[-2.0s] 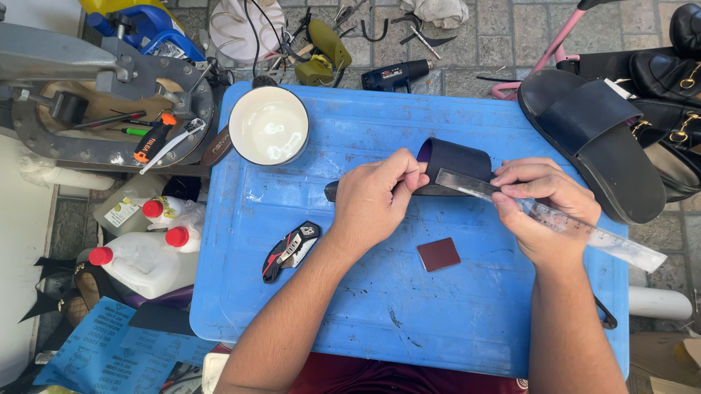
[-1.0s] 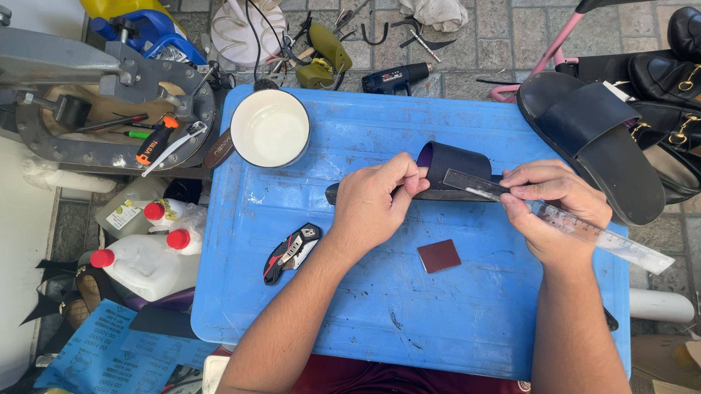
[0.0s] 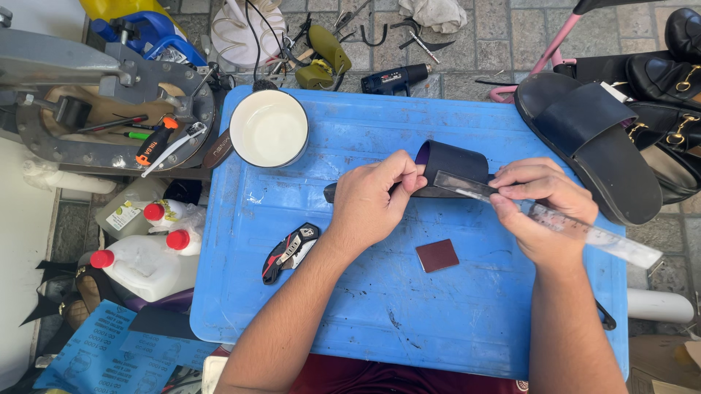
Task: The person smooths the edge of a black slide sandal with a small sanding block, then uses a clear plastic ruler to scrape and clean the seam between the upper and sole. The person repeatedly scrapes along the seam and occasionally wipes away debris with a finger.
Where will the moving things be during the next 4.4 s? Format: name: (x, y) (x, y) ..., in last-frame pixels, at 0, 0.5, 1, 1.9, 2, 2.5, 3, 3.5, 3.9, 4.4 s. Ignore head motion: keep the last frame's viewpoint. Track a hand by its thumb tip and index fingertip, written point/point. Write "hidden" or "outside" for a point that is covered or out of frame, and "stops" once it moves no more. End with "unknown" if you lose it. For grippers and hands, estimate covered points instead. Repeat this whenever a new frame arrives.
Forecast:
black slide sandal: (438, 175) (440, 180) (440, 188) (443, 195) (443, 195) (420, 177) stops
long silvery ruler: (548, 217) (584, 201) (563, 207) (556, 209) (556, 206) (575, 210) (552, 241) (521, 268) (540, 255) (548, 249)
left hand: (416, 173)/(407, 177) (436, 194)/(412, 172) (449, 204)/(415, 181) (453, 220)/(452, 186) (453, 220)/(449, 189) (418, 177)/(421, 148) (421, 195)/(428, 153) stops
right hand: (492, 194)/(509, 192) (541, 181)/(555, 183) (540, 172)/(547, 173) (547, 167)/(549, 165) (549, 164)/(542, 159) (505, 185)/(499, 183) (483, 186)/(491, 182) (464, 201)/(469, 198) (476, 190)/(484, 193) (476, 187)/(484, 187)

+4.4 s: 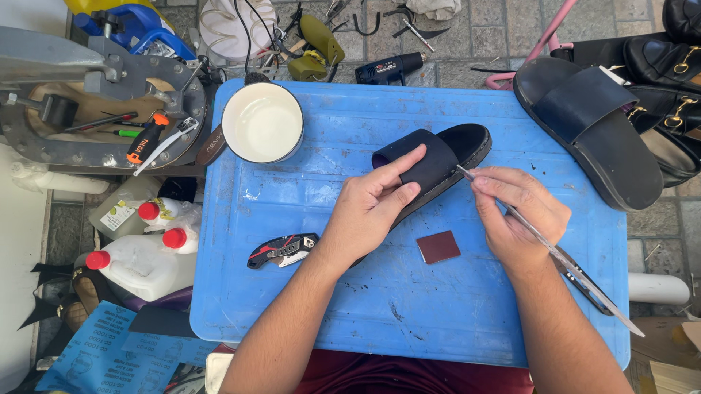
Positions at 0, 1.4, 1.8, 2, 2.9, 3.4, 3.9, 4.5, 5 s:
long silvery ruler: (545, 244) (574, 186) (570, 204) (572, 201) (565, 209) (567, 206) (567, 211) (545, 226) (552, 219)
left hand: (417, 190)/(422, 146) (411, 177)/(431, 158) (412, 176)/(431, 157) (411, 176)/(430, 158) (410, 174)/(429, 157) (406, 174)/(426, 156) (405, 171)/(424, 155) (408, 168)/(428, 151) (405, 178)/(419, 156)
right hand: (472, 182)/(479, 181) (487, 199)/(494, 191) (476, 207)/(480, 195) (477, 207)/(480, 194) (473, 210)/(476, 198) (476, 209)/(479, 197) (472, 212)/(475, 199) (449, 219)/(454, 204) (454, 218)/(457, 206)

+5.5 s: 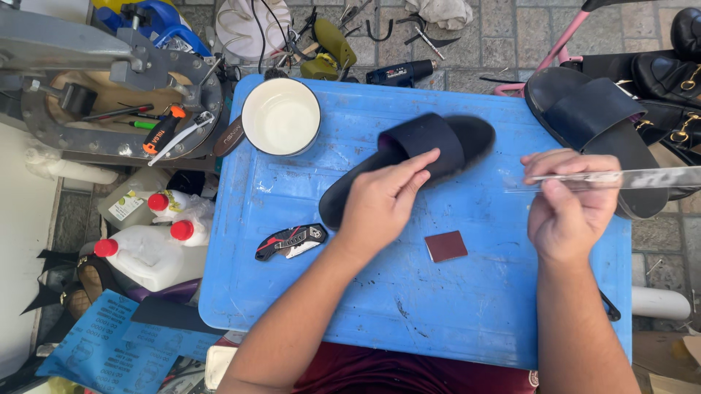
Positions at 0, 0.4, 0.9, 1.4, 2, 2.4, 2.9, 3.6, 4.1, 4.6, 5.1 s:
black slide sandal: (407, 153) (405, 160) (412, 179) (421, 168) (418, 168) (419, 167) (419, 170) (414, 155) (414, 166) (425, 171) (413, 161)
long silvery ruler: (602, 181) (562, 128) (504, 149) (478, 182) (471, 181) (454, 191) (499, 166) (473, 169) (470, 174) (465, 185) (471, 174)
left hand: (428, 175)/(437, 150) (381, 162)/(380, 150) (389, 189)/(378, 153) (430, 176)/(406, 151) (423, 176)/(407, 162) (423, 175)/(407, 165) (401, 162)/(382, 144) (399, 159)/(406, 120) (410, 184)/(396, 143) (411, 174)/(419, 138) (393, 159)/(404, 126)
right hand: (548, 180)/(565, 171) (528, 173)/(525, 163) (502, 169)/(491, 148) (477, 185)/(473, 151) (462, 191)/(457, 158) (455, 190)/(452, 158) (497, 174)/(500, 140) (469, 175)/(475, 148) (465, 177)/(469, 152) (461, 191)/(467, 165) (463, 179)/(469, 155)

